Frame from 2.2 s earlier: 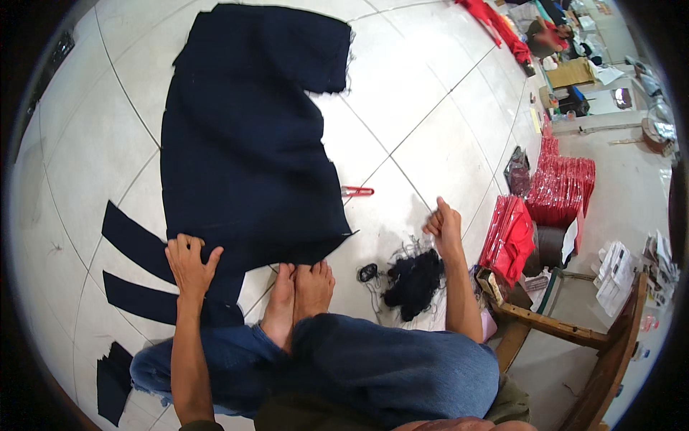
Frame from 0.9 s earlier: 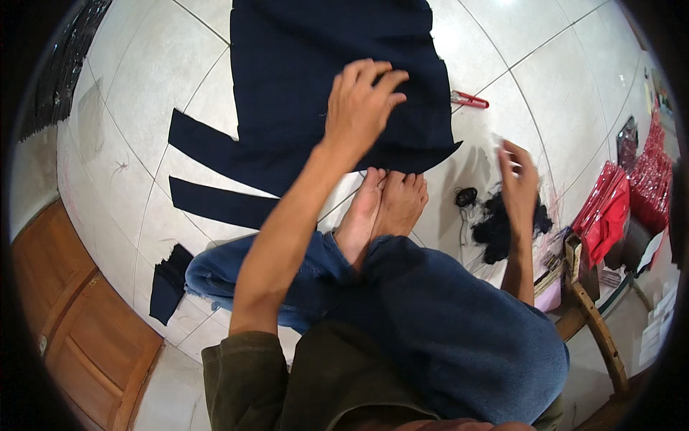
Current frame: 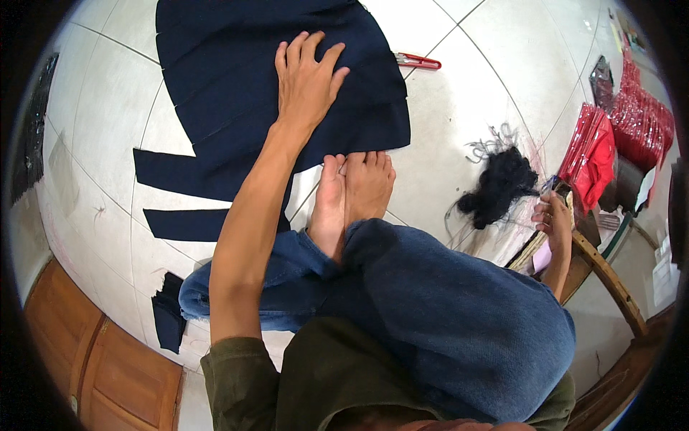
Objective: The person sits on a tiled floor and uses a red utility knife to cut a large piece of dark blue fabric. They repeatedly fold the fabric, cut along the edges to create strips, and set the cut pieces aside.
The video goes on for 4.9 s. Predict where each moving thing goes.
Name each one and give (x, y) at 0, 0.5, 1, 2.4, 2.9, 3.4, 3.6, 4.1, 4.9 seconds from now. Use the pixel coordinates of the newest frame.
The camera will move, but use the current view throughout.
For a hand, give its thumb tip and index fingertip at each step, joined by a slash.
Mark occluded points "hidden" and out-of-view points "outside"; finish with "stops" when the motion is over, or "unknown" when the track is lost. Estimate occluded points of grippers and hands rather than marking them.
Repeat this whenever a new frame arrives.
large dark blue fabric: (269, 59) (282, 50) (270, 20) (265, 73) (264, 76) (263, 78) (264, 79) (265, 80) (261, 84)
left hand: (347, 72)/(346, 45) (386, 76)/(402, 56) (386, 81)/(387, 66) (402, 70)/(397, 63) (399, 70)/(394, 64) (399, 69)/(392, 62) (400, 73)/(396, 66) (394, 78)/(387, 71) (388, 81)/(377, 73)
right hand: (548, 193)/(543, 197) (557, 181)/(557, 173) (554, 168)/(565, 151) (407, 92)/(405, 88) (418, 87)/(414, 95) (418, 85)/(411, 92) (401, 87)/(399, 93) (466, 91)/(454, 94) (479, 91)/(466, 91)

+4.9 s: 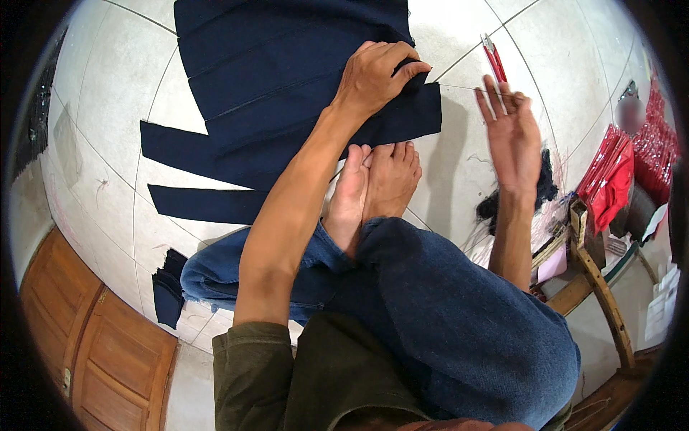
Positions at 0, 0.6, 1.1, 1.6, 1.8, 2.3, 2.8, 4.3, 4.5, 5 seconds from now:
large dark blue fabric: (293, 59) (276, 72) (276, 72) (276, 72) (276, 72) (276, 72) (302, 70) (311, 52) stops
dark thread strand: hidden hidden hidden hidden hidden hidden hidden (449, 121) (456, 119) (467, 149)
left hand: (430, 72)/(418, 62) (347, 56)/(354, 43) (296, 142)/(285, 103) (298, 143)/(286, 103) (297, 143)/(285, 102) (296, 146)/(282, 103) (298, 144)/(285, 100) (271, 154)/(241, 116) stops
right hand: (525, 100)/(512, 97) (499, 120)/(507, 110) (563, 110)/(563, 110) (435, 111)/(442, 109) (476, 103)/(471, 105) (594, 138)/(590, 135) (448, 102)/(453, 107) (471, 106)/(474, 108) (496, 101)/(501, 104) (588, 201)/(591, 203)

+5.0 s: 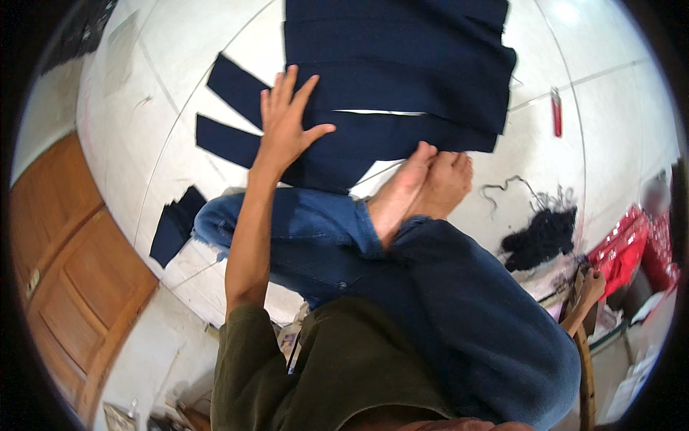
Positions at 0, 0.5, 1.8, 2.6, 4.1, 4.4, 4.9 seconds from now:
large dark blue fabric: (398, 52) (398, 52) (398, 52) (411, 39) (411, 4) stops
dark blue fabric strip: (245, 94) (245, 94) (245, 94) (245, 94) (299, 89) (315, 72) (304, 69)
dark blue fabric strip: (393, 134) (393, 134) (393, 134) (368, 113) (459, 91) stops
left hand: (331, 128)/(317, 77) (357, 88)/(368, 65) (371, 103)/(386, 79) (361, 68)/(350, 58) (344, 182)/(342, 157) (360, 159)/(371, 129) (377, 137)/(384, 98)
right hand: (594, 266)/(596, 269) (584, 242)/(596, 230) (470, 151)/(467, 136) (362, 103)/(372, 96) (369, 126)/(386, 100) (396, 96)/(408, 80) (553, 106)/(562, 101)

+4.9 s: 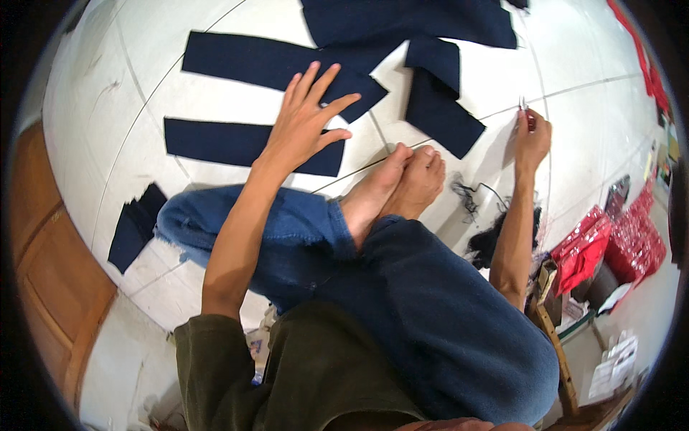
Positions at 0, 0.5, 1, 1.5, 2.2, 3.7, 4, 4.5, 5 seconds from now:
dark blue fabric strip: (282, 65) (282, 65) (282, 65) (282, 65) (303, 96) (228, 160) (228, 160) (228, 160) hidden
dark blue fabric strip: (437, 99) (437, 99) (437, 99) (437, 99) (437, 99) (433, 108) (447, 180) (301, 114) (260, 138)
red thread snips: (526, 116) (367, 130) (367, 125) (501, 113) stops
left hand: (348, 137)/(358, 98) (350, 137)/(360, 97) (351, 136)/(361, 98) (333, 168)/(327, 164) (220, 74)/(242, 60) (386, 133)/(396, 142) (421, 127)/(426, 138) (182, 83)/(202, 69) (178, 128)/(175, 132)
right hand: (520, 112)/(529, 108) (366, 131)/(375, 127) (369, 123)/(372, 121) (494, 103)/(504, 97) (373, 132)/(395, 93) (447, 133)/(460, 129) (468, 267)/(491, 253) (420, 167)/(437, 154) (344, 152)/(338, 136)

